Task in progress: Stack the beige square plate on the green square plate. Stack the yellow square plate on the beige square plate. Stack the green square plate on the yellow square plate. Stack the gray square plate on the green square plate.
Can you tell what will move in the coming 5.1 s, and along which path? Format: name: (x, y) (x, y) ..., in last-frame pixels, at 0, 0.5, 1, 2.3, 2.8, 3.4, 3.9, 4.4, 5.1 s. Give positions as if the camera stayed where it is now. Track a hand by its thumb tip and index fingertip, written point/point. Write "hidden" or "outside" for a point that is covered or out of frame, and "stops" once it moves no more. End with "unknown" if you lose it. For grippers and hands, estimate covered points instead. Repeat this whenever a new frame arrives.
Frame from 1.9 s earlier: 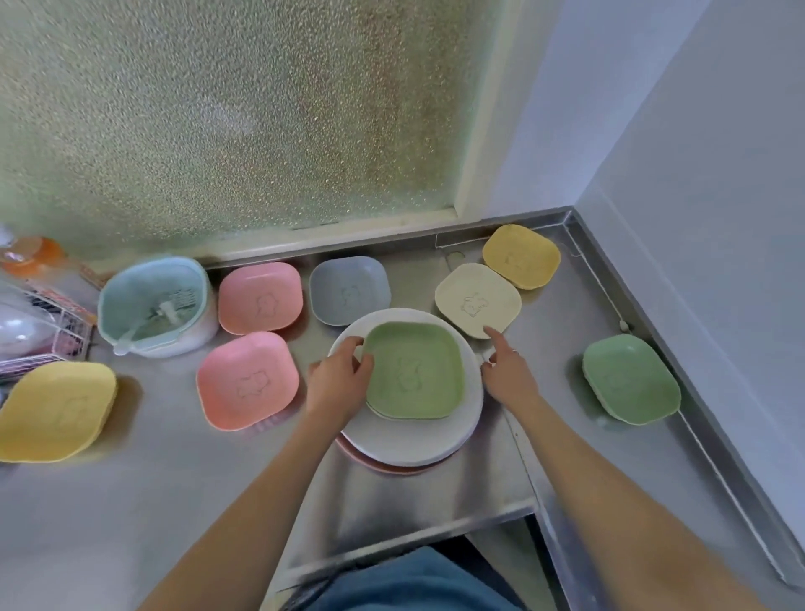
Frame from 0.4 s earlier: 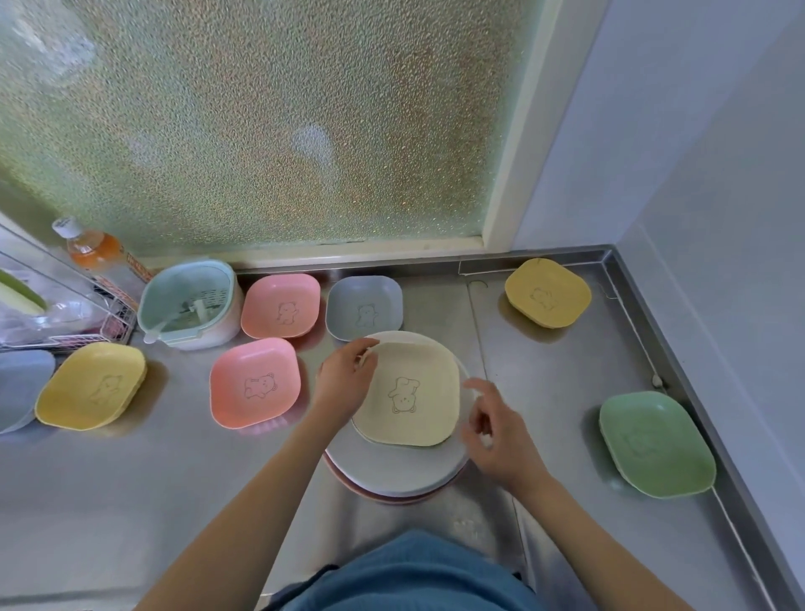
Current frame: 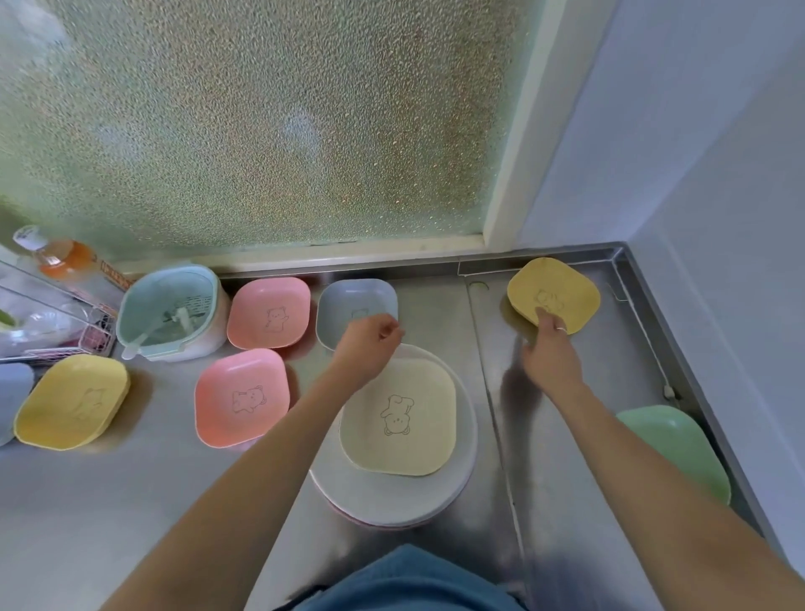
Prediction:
yellow square plate: (553, 295) (537, 300) (403, 372) (391, 417) (391, 417) hidden hidden hidden hidden
green square plate: (679, 451) (679, 451) (679, 451) (663, 452) (582, 386) (405, 401) (397, 408) (408, 431) (408, 431)
gray square plate: (356, 309) (356, 309) (356, 309) (356, 309) (356, 309) (356, 309) (356, 309) (350, 314) (335, 293)
left hand: (399, 329)/(402, 338) (401, 322)/(406, 331) (340, 321)/(349, 346) (486, 418)/(494, 395) (474, 387)/(475, 372) (340, 398)/(351, 391) (320, 393)/(318, 380) (227, 426)/(230, 422) (243, 435)/(212, 442)
right hand: (528, 342)/(540, 310) (529, 326)/(529, 335) (423, 423)/(421, 424) (628, 489)/(627, 470) (585, 448)/(581, 439) (413, 479)/(402, 469) (412, 417)/(396, 405) (389, 325)/(382, 314) (399, 296)/(393, 292)

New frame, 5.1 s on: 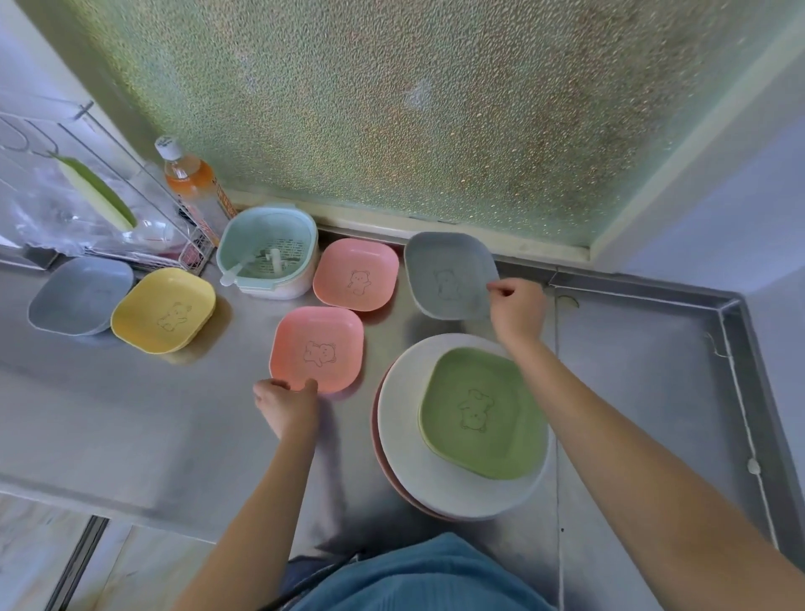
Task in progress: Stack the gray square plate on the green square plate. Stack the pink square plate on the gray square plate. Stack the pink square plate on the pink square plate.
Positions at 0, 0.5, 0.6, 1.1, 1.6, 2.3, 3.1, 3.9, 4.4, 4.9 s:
gray square plate: (450, 275) (487, 414) (489, 433) (506, 502) outside outside hidden hidden hidden hidden
pink square plate: (317, 349) (316, 362) (316, 365) (329, 368) (337, 341) (475, 372) (485, 409) (402, 372) stops
left hand: (312, 386)/(285, 384) (310, 403)/(280, 407) (312, 410)/(292, 410) (310, 409)/(295, 394) (328, 391)/(311, 374) (427, 386)/(427, 398) (434, 391)/(427, 364) (349, 372)/(353, 338) (318, 300)/(329, 302) (337, 290)/(335, 306)
right hand: (497, 292)/(489, 286) (526, 397)/(544, 375) (522, 407)/(544, 385) (524, 426)/(553, 382) (525, 411)/(567, 374) (523, 393)/(534, 364) (553, 413)/(552, 397) (465, 368)/(467, 353) (420, 274)/(409, 281) (394, 279)/(392, 289)

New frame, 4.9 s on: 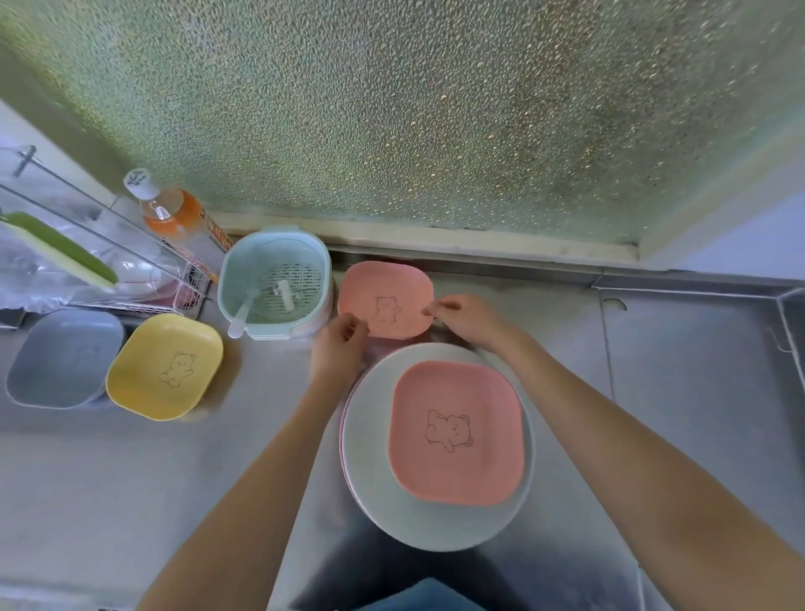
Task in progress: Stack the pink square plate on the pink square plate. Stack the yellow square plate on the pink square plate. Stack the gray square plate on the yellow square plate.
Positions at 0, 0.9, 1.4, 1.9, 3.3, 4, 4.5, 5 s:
pink square plate: (386, 300) (454, 421) (456, 418) (391, 415) (303, 463) (303, 463) hidden hidden
yellow square plate: (165, 367) (165, 367) (165, 367) (165, 367) (166, 384) (311, 383) (362, 417) (379, 438)
gray square plate: (64, 359) (64, 359) (64, 359) (64, 359) (53, 387) (179, 374) (250, 394) (294, 412)
left hand: (362, 325)/(362, 344) (392, 447)/(396, 399) (389, 432)/(375, 392) (323, 433)/(327, 391) (75, 431)/(79, 435) (165, 424)/(133, 442) (229, 459)/(204, 452) (268, 483)/(239, 474)
right hand: (426, 306)/(422, 315) (514, 419)/(507, 377) (529, 413)/(520, 384) (450, 408)/(440, 377) (188, 421)/(186, 423) (323, 466)/(355, 452) (377, 477)/(396, 479) (405, 424)/(428, 376)

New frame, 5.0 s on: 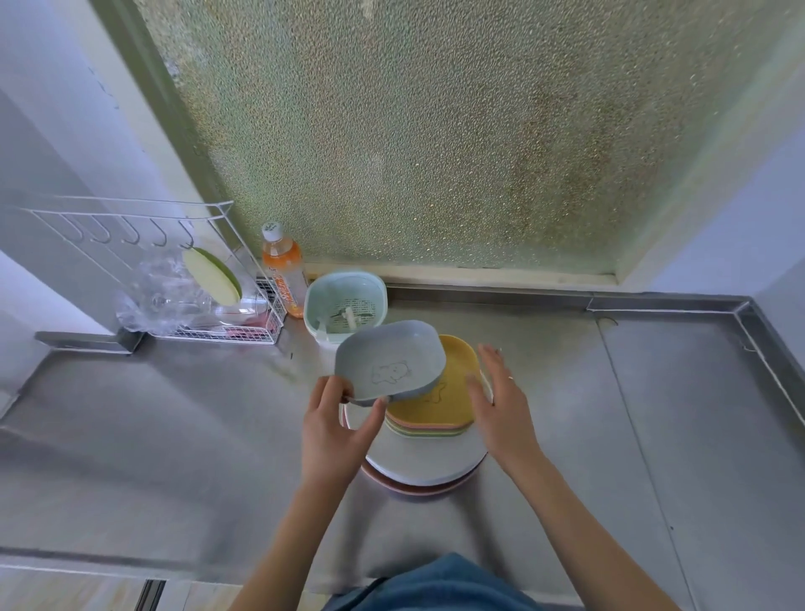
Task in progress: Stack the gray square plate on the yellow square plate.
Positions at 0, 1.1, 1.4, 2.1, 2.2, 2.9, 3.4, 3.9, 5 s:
gray square plate: (390, 362) (429, 376) (430, 378) (458, 368) (468, 357) (468, 310) (459, 312) (463, 304) (457, 309)
stack of round plates, white on top: (418, 422) (418, 422) (418, 422) (445, 400) (455, 389) (457, 341) (451, 339) stops
left hand: (381, 400)/(354, 403) (384, 389)/(384, 350) (336, 387)/(334, 368) (383, 382)/(392, 368) (394, 372)/(402, 357) (400, 331)/(406, 316) (393, 330)/(396, 313) (415, 277)/(422, 273) (415, 275)/(423, 274)
right hand: (467, 373)/(478, 344) (472, 387)/(476, 344) (503, 384)/(505, 372) (512, 408)/(519, 383) (519, 397)/(528, 375) (512, 338)/(516, 324) (506, 349)/(504, 325) (502, 327)/(514, 313) (500, 285)/(492, 291)

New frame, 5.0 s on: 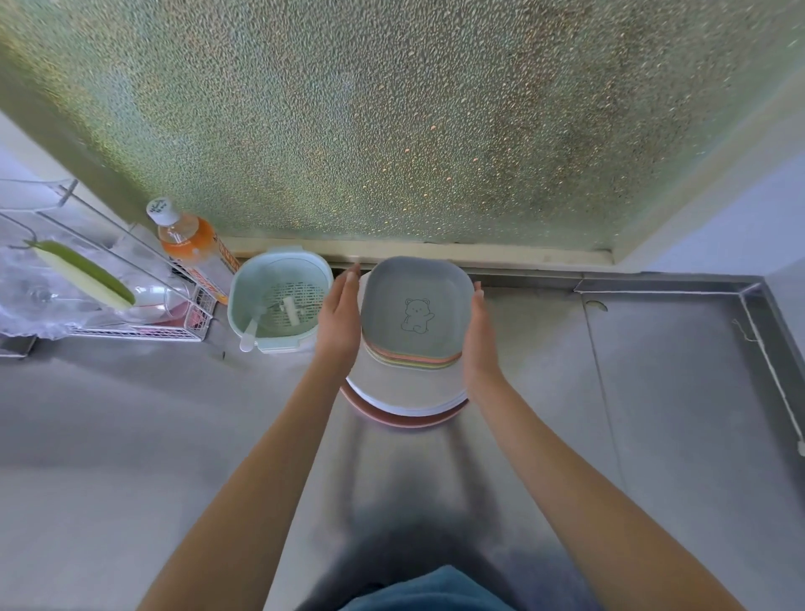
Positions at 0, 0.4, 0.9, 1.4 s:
left hand: (358, 274)/(372, 267) (366, 292)/(378, 267) (370, 291)/(383, 272) (342, 359)/(329, 316)
right hand: (468, 286)/(461, 282) (471, 286)/(458, 277) (474, 305)/(466, 285) (481, 357)/(489, 329)

